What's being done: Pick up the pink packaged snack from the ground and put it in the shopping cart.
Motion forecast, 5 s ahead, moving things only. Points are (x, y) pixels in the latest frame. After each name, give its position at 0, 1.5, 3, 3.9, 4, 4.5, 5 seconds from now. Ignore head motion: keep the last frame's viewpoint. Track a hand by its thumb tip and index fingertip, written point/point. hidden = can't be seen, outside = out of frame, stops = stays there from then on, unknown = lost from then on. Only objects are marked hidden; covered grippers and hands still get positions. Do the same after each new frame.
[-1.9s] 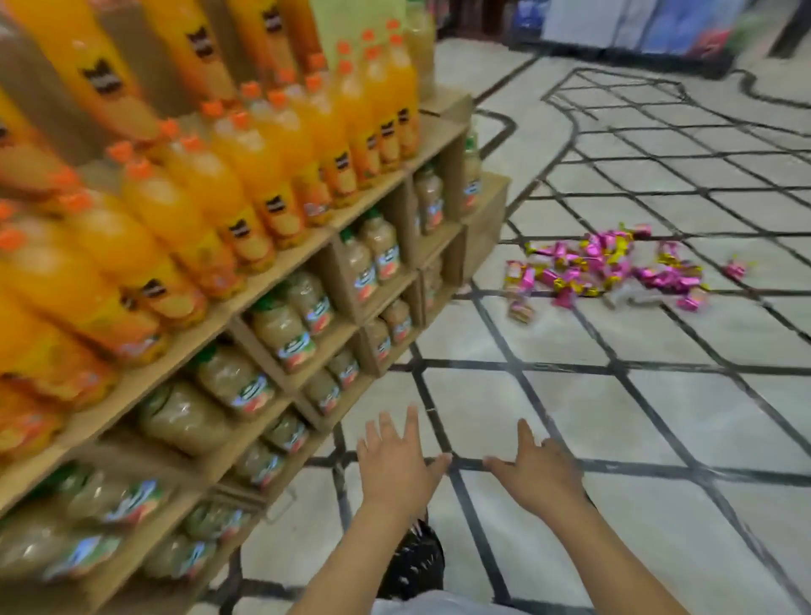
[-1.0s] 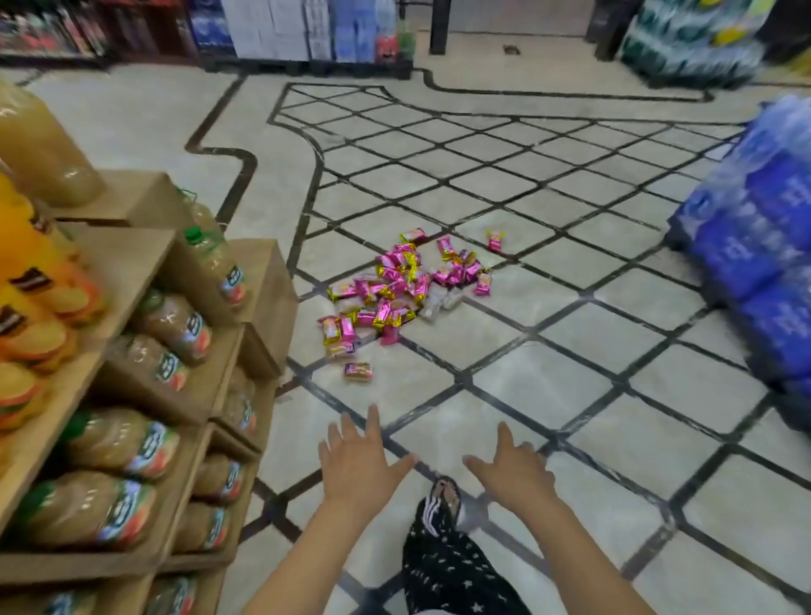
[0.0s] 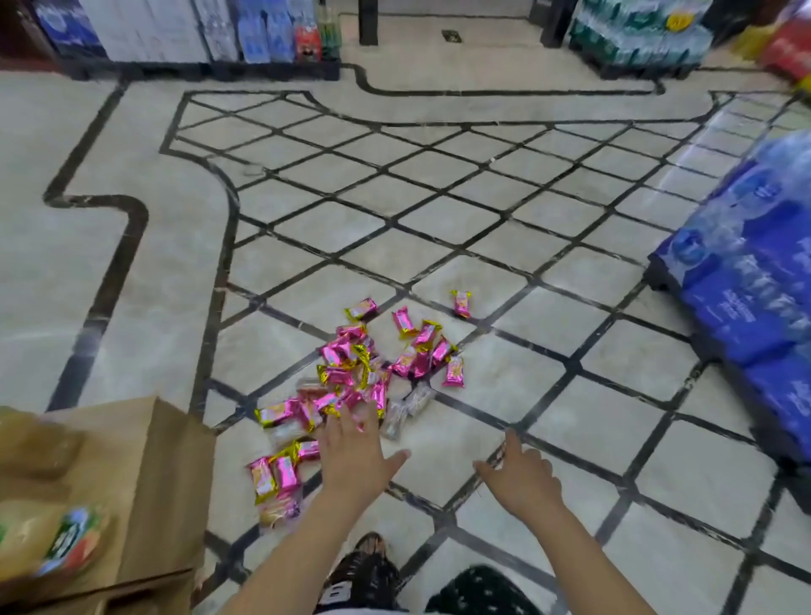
clear whitish snack packet: (419, 399) (419, 399) (468, 253) (538, 335) (559, 357) (641, 595) outside
pink and gold snack packet: (455, 370) (455, 370) (544, 245) (648, 421) (669, 470) outside outside
left hand: (410, 442)/(368, 392) (431, 396)/(418, 370) (496, 246)/(467, 213) (562, 334)/(578, 282) (584, 359)/(609, 306) outside outside
right hand: (476, 455)/(512, 424) (449, 371)/(462, 357) (536, 259)/(554, 228) (616, 406)/(685, 418) (634, 448)/(711, 477) outside unknown

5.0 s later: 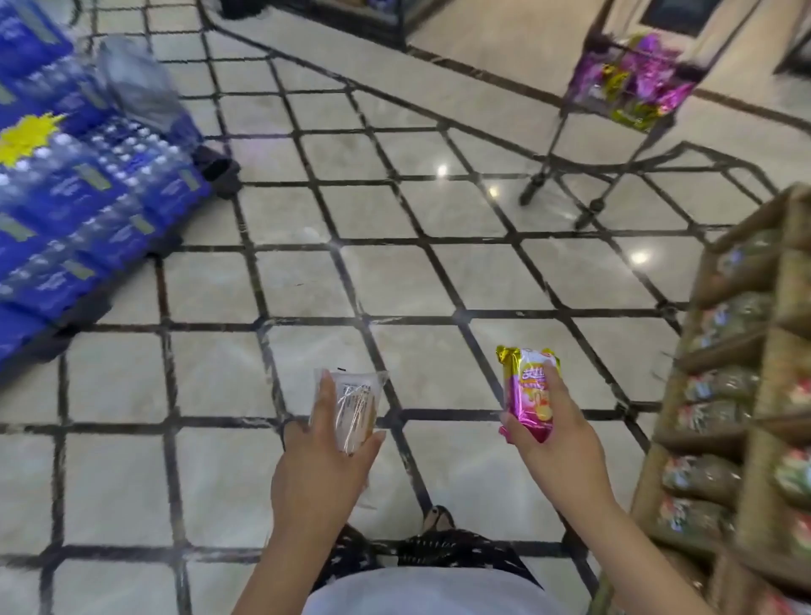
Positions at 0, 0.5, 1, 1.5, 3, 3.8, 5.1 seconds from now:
clear whitish snack packet: (351, 410) (445, 301) (503, 190) (570, 125) (605, 61) (605, 61) hidden
pink and gold snack packet: (530, 391) (628, 324) (668, 180) (734, 84) outside hidden hidden
left hand: (382, 426)/(321, 368) (493, 284)/(460, 230) (557, 128)/(533, 82) (650, 42)/(626, 8) outside (651, 83)/(685, 86) (519, 419)/(549, 498)
right hand: (502, 416)/(547, 361) (597, 334)/(652, 305) (642, 183)/(696, 166) (722, 78)/(751, 76) outside/(734, 10) (645, 110)/(671, 145) (426, 384)/(365, 416)

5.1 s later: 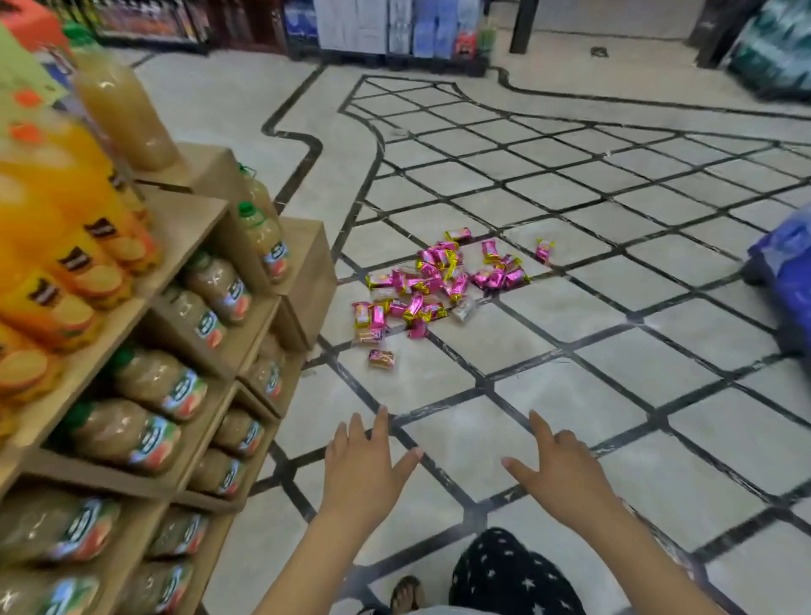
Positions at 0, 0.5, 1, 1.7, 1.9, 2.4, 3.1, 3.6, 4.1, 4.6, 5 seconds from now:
pink and gold snack packet: (544, 251) (544, 251) (544, 251) (544, 251) (544, 251) (544, 251) (541, 248) (546, 241) (568, 173) (606, 138) (592, 170)
pink and gold snack packet with barcode: (514, 276) (514, 276) (514, 276) (514, 276) (514, 276) (514, 276) (514, 276) (526, 256) (545, 175) (582, 166) (582, 188)
left hand: (419, 442)/(380, 398) (443, 282)/(413, 263) (498, 206)/(475, 191) (569, 143)/(556, 129) (585, 145)/(567, 133) (596, 167)/(573, 166) (530, 287)/(520, 271) (536, 267)/(523, 251) (553, 181)/(542, 169) (586, 163)/(566, 164) (586, 186)/(563, 185)
right hand: (504, 450)/(534, 405) (502, 285)/(525, 269) (552, 224)/(574, 221) (612, 165)/(630, 168) (628, 159)/(640, 159) (621, 158)/(628, 162) (535, 244)/(546, 239) (544, 243)/(550, 230) (569, 174)/(571, 157) (618, 132)/(603, 118) (606, 162)/(583, 151)

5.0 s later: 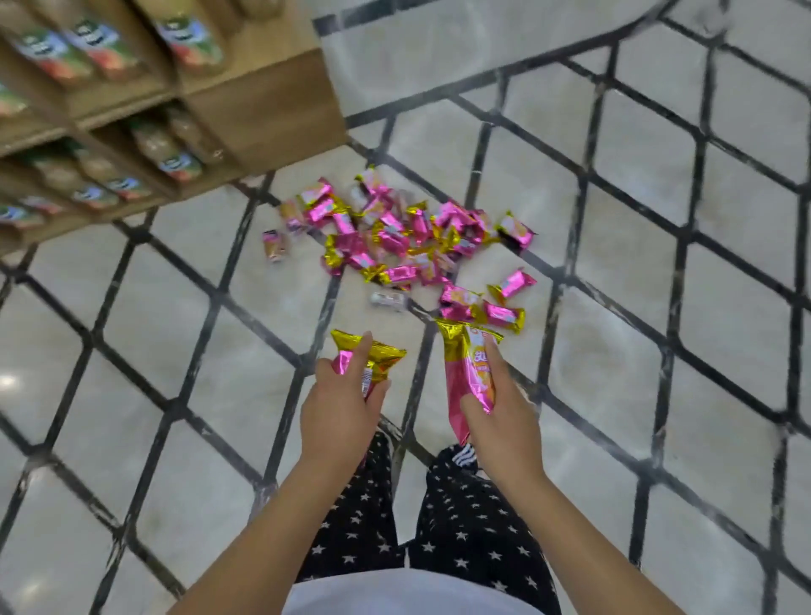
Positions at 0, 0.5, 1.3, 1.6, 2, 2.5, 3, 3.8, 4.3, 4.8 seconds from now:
pink and gold snack packet: (470, 373) (182, 319) outside outside outside outside outside outside outside outside
pink and gold snack packet with barcode: (364, 365) (86, 387) outside outside outside outside outside outside outside outside
left hand: (383, 372)/(362, 327) (93, 397)/outside outside outside outside outside outside outside outside outside
right hand: (465, 394)/(486, 332) (129, 338)/(147, 278) outside outside outside outside outside outside outside outside

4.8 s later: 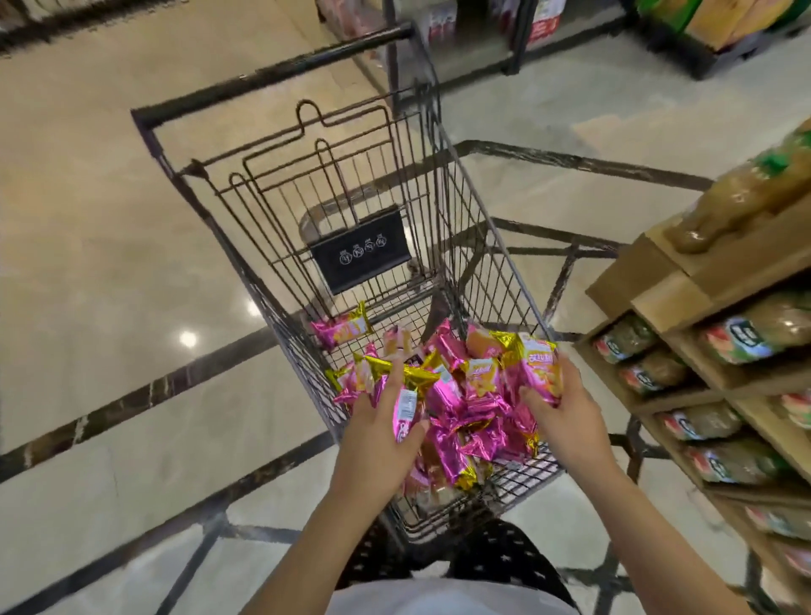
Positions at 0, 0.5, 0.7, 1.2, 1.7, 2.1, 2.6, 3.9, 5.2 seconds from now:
pink and gold snack packet: (533, 373) (543, 434) (544, 435) (544, 435) (544, 435) hidden hidden hidden hidden
left hand: (432, 414)/(396, 348) (427, 428)/(406, 352) (425, 468)/(423, 396) (481, 577)/(520, 507) outside outside outside unknown
right hand: (523, 386)/(559, 353) (504, 423)/(571, 425) (517, 495)/(582, 500) (552, 614)/outside outside unknown

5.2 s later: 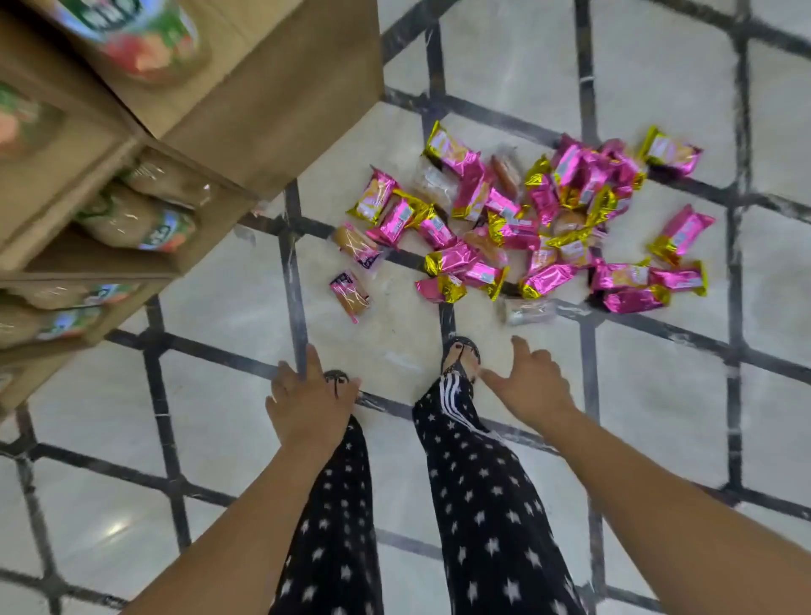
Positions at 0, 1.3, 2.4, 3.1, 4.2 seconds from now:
clear cake packet with pink and black label: (350, 294) (348, 287) (128, 306) outside outside
pink and gold snack packet: (440, 289) (414, 323) (329, 248) outside outside
left hand: (354, 373)/(305, 340) (370, 294)/(337, 271) (173, 313)/(92, 262) outside unknown
right hand: (480, 365)/(517, 337) (394, 323)/(430, 298) (284, 251)/(301, 181) outside unknown

